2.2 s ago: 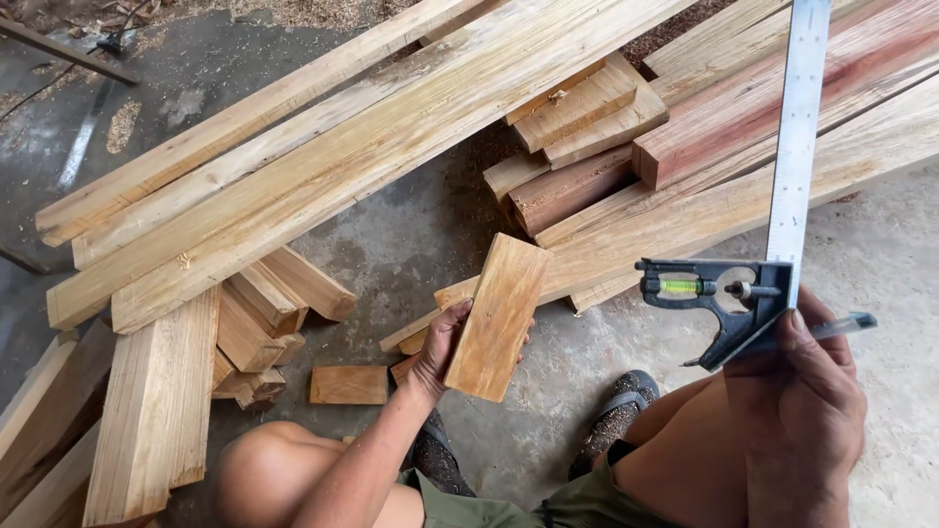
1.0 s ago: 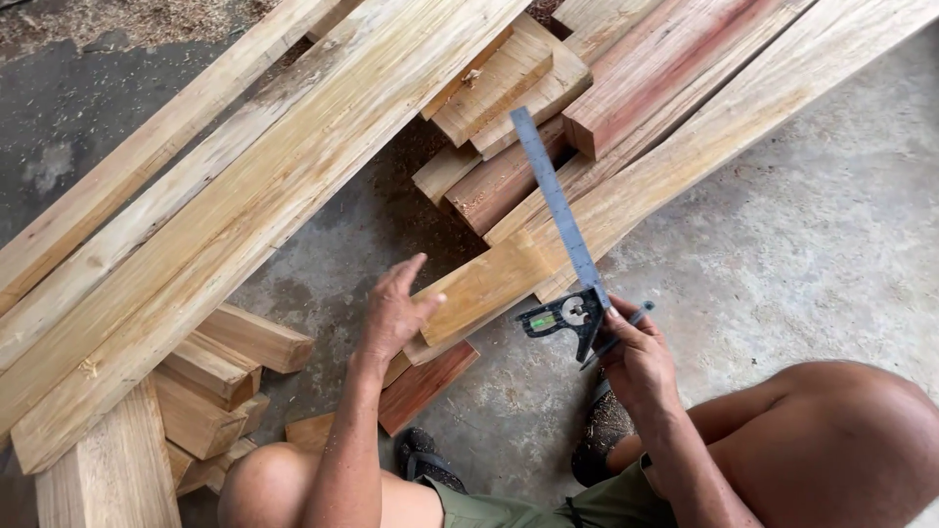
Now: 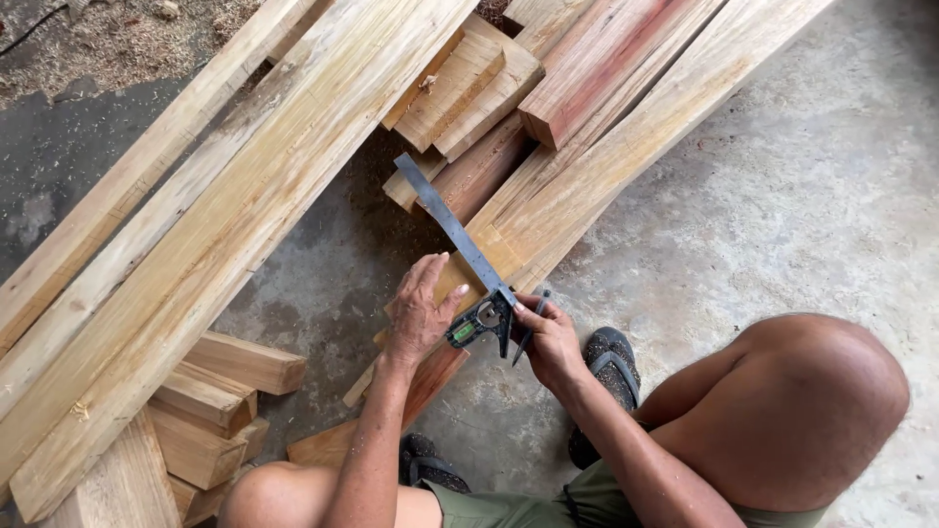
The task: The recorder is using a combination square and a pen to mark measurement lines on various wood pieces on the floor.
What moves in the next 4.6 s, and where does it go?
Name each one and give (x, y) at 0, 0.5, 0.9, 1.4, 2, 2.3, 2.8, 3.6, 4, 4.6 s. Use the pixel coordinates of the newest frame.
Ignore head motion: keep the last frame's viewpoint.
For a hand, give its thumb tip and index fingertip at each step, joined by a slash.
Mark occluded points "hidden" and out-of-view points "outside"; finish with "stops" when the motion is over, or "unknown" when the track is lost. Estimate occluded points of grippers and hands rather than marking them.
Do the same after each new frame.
combination square with steel blade and black head: (474, 260) (475, 256) (479, 253) (479, 254) (478, 254) (477, 255) (477, 252) (476, 247) stops
gray pen with blue end: (531, 326) (533, 320) (532, 318) (532, 307) (533, 305) (534, 305) (532, 304) (533, 242) (505, 236) (534, 268)
left hand: (463, 289)/(443, 255) (499, 324)/(478, 260) (500, 332)/(494, 276) (497, 308)/(492, 279) (487, 299)/(494, 280) stops
right hand: (519, 305)/(513, 297) (521, 303)/(516, 294) (521, 297)/(514, 289) (525, 293)/(510, 283) (527, 292)/(508, 280) (527, 291)/(508, 281) (525, 292)/(509, 281) (510, 242)/(512, 236) (493, 241)/(491, 229) (525, 277)/(518, 268)

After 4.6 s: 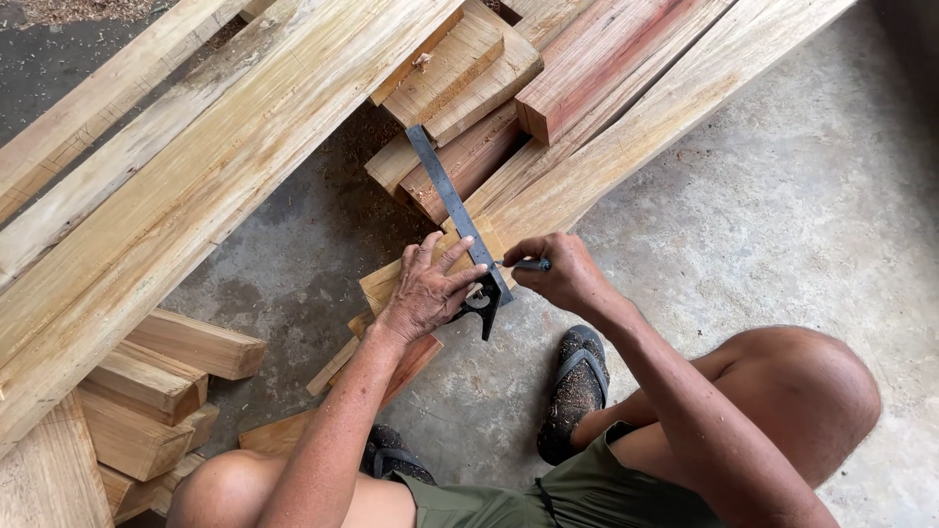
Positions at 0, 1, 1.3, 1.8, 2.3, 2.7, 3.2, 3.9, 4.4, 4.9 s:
short tan wooden block: (431, 267) (431, 267) (431, 267) (431, 267) (431, 267) (431, 267) (431, 267) (439, 273) (441, 289) (437, 285)
combination square with steel blade and black head: (465, 232) (471, 229) (474, 228) (473, 225) (478, 229) (479, 228) (480, 225) (505, 232) (596, 149) (572, 152)
gray pen with blue end: (525, 264) (526, 305) (527, 305) (528, 301) (552, 234) (513, 219) (530, 239) (565, 284) (643, 251) (631, 256)
left hand: (471, 289)/(485, 272) (479, 284)/(492, 266) (479, 284)/(493, 266) (479, 282)/(493, 266) (481, 282)/(496, 266) (483, 283)/(497, 267) (485, 281)/(498, 265) (469, 275)/(470, 245) (446, 290)/(408, 245) (430, 332)/(421, 252)
right hand: (516, 272)/(509, 263) (514, 280)/(503, 272) (514, 282)/(503, 271) (515, 278)/(503, 269) (546, 217)/(537, 217) (508, 226)/(500, 217) (526, 245)/(517, 238) (542, 261)/(530, 265) (632, 201)/(610, 203) (622, 205)/(601, 203)

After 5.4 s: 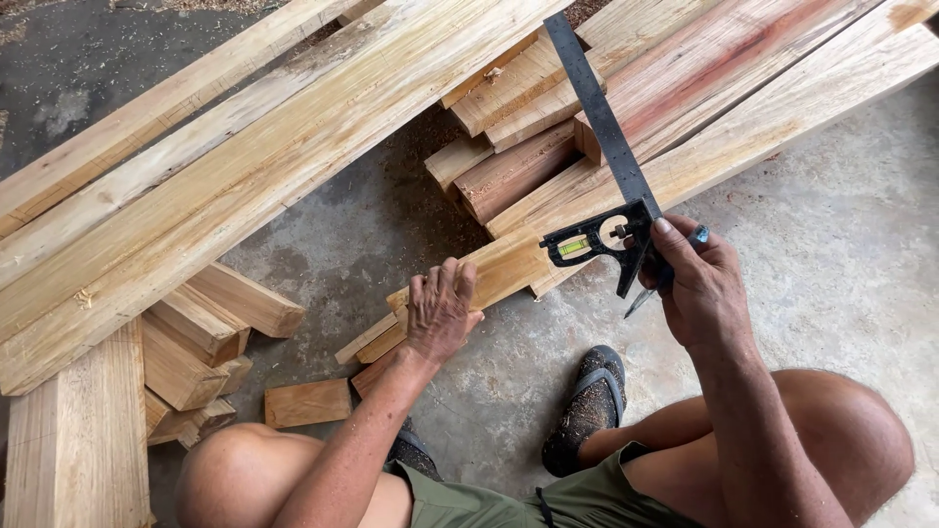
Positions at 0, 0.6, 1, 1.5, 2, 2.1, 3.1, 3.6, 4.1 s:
short tan wooden block: (469, 282) (459, 284) (464, 286) (474, 281) (469, 279) (469, 279) (488, 271) (480, 272) (473, 276)
combination square with steel blade and black head: (624, 167) (639, 190) (626, 277) (563, 344) (502, 319) (500, 309) (495, 278) stops
gray pen with blue end: (666, 273) (684, 276) (688, 332) (611, 389) (555, 332) (551, 327) (551, 265) (550, 269) (547, 274)
left hand: (482, 321)/(468, 264) (461, 285)/(458, 250) (458, 292)/(457, 256) (467, 300)/(454, 252) (484, 347)/(501, 308) (485, 323)/(489, 302) (473, 285)/(469, 275) stops
right hand: (664, 224)/(644, 221) (678, 228)/(679, 196) (640, 305)/(640, 279) (559, 382)/(560, 345) (524, 307)/(516, 304) (523, 291)/(513, 289) (532, 278)/(534, 246) stops

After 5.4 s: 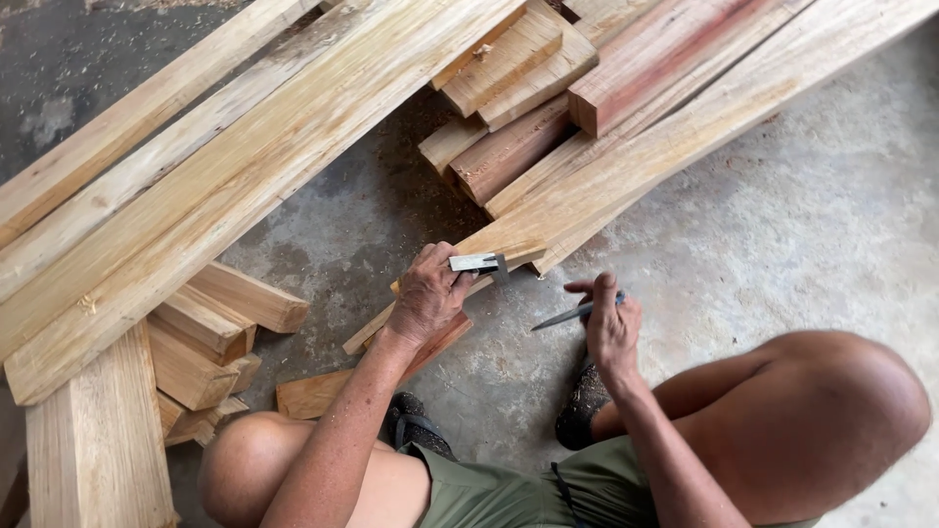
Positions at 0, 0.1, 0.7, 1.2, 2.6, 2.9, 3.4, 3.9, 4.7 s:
short tan wooden block: (469, 264) (474, 263) (484, 267) (496, 266) (466, 287) stops
combination square with steel blade and black head: (489, 265) (490, 264) (491, 268) (486, 274) (482, 283) (483, 287) (485, 294) (504, 349) (502, 338)
gray pen with blue end: (577, 312) (571, 315) (579, 317) (558, 276) (531, 315) (529, 317) (551, 370) (569, 414) (564, 392)
left hand: (471, 273)/(467, 266) (474, 271)/(469, 264) (475, 275)/(473, 266) (475, 281)/(473, 271) (449, 266)/(434, 254) (448, 271)/(441, 256) (485, 339)/(470, 276) (485, 335)/(476, 291) (485, 334)/(477, 290)
right hand: (606, 279)/(573, 286) (599, 287)/(568, 295) (561, 291)/(555, 291) (531, 274)/(538, 243) (502, 305)/(532, 290) (499, 311)/(511, 308) unknown

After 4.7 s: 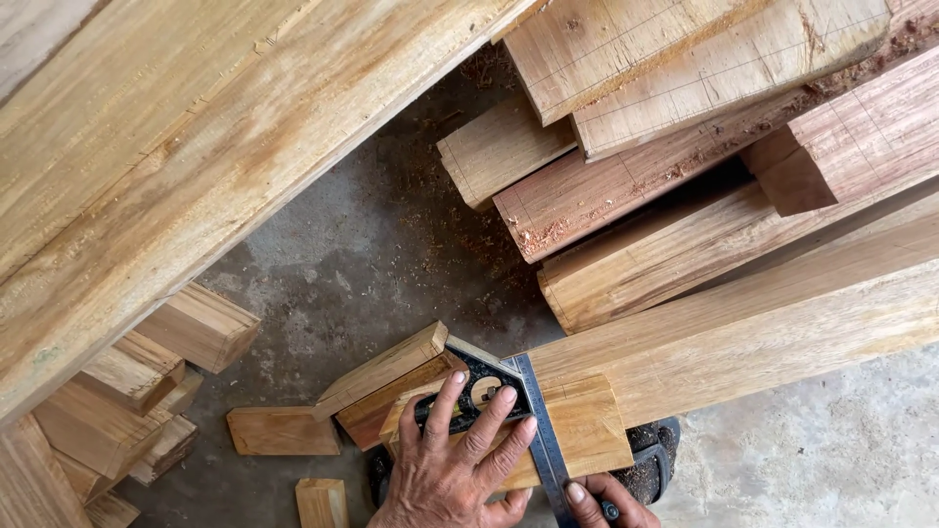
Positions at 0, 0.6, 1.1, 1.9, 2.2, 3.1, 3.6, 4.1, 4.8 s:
short tan wooden block: (509, 436) (509, 436) (509, 436) (509, 436) (509, 436) (509, 436) (509, 436) (518, 429) outside
combination square with steel blade and black head: (543, 439) (544, 441) (543, 440) (548, 436) (548, 430) (554, 437) (561, 424) (863, 453) outside
gray pen with blue end: (607, 509) (610, 514) (611, 513) (651, 523) outside outside (611, 497) outside outside
left hand: (525, 488)/(529, 425) (524, 498)/(528, 429) (526, 492)/(529, 428) (530, 496)/(530, 420) (532, 479)/(526, 401) (536, 478)/(537, 403) (538, 471)/(547, 404) (531, 477)/(488, 380) outside
right hand: (575, 487)/(575, 479) (572, 491)/(574, 484) (574, 491)/(575, 487) (609, 491)/(602, 484) outside/(647, 505) outside (577, 498)/(573, 468) outside/(784, 499) outside

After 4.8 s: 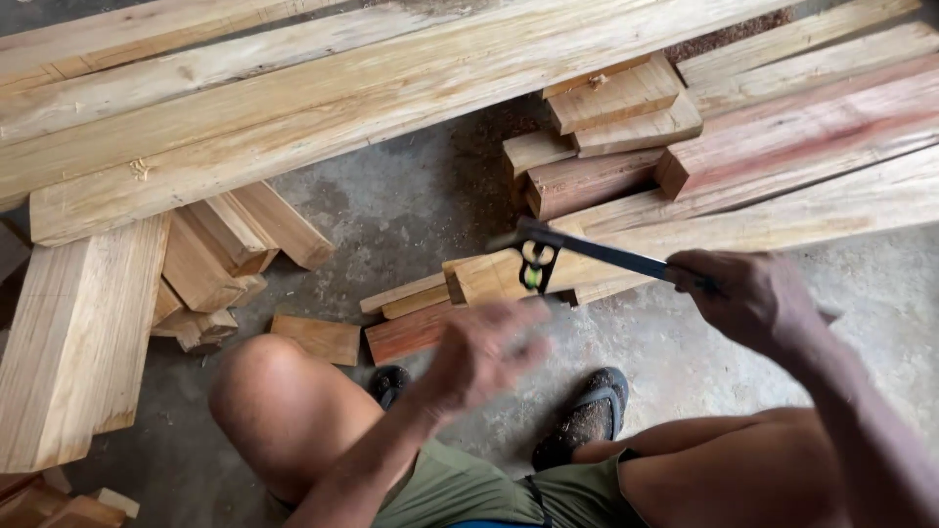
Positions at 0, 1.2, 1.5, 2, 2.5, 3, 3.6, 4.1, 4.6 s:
short tan wooden block: (516, 274) (516, 274) (516, 274) (505, 261) (500, 265) (514, 255) (522, 251) stops
combination square with steel blade and black head: (580, 248) (482, 248) (495, 251) (487, 248) (494, 248) (499, 241) (492, 232) stops
gray pen with blue end: (704, 286) (570, 285) (573, 294) (574, 294) (579, 295) (576, 309) (574, 299) stops
left hand: (549, 347)/(543, 295) (479, 260)/(478, 250) (505, 264)/(496, 240) (538, 283)/(548, 238) (545, 279)/(562, 239) (546, 284)/(560, 241) (546, 295)/(555, 237) stops
right hand: (675, 271)/(662, 261) (550, 290)/(539, 250) (555, 313)/(549, 276) (561, 303)/(551, 270) (560, 306)/(556, 277) (560, 314)/(553, 286) (558, 306)/(555, 274) stops

